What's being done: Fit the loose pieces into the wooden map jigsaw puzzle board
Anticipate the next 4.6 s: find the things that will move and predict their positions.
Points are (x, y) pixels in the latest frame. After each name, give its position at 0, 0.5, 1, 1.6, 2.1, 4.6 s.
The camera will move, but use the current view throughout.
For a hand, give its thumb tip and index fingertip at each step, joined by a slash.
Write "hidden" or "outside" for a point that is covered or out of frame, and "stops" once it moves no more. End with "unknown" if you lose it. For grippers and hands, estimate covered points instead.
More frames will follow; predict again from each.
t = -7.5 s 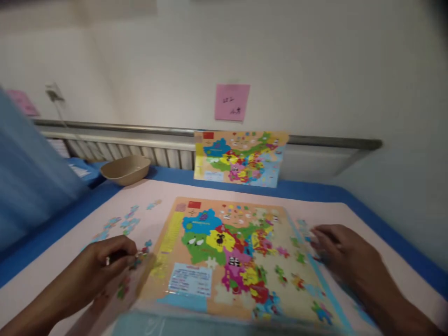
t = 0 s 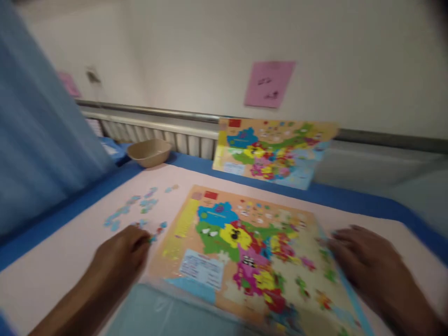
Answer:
yellow and blue puzzle piece: hidden hidden (268, 327) (263, 307) (262, 306) hidden

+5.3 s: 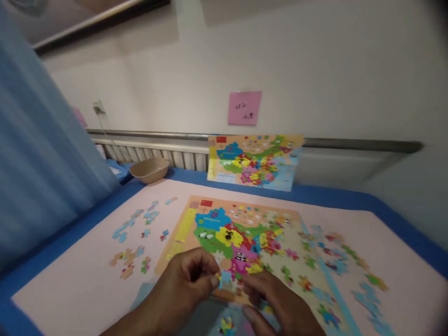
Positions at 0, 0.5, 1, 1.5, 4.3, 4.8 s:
light blue puzzle piece: (224, 278) (281, 287) (278, 286) (285, 288) hidden (354, 234)
tan and yellow puzzle piece: hidden hidden hidden hidden (123, 255) (184, 272)
left hand: (216, 279)/(213, 277) (264, 280)/(264, 279) unknown
right hand: (253, 301)/(241, 280) (281, 293)/(271, 284) (282, 294)/(273, 286) (284, 304)/(273, 287) unknown

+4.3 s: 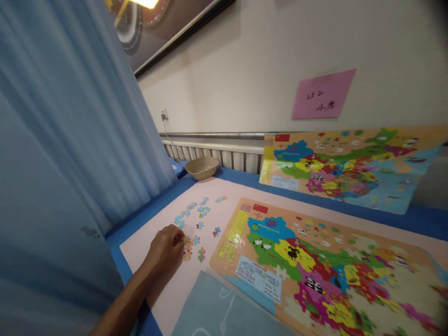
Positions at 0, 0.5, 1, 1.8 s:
tan and yellow puzzle piece: (185, 241) (245, 279) outside outside

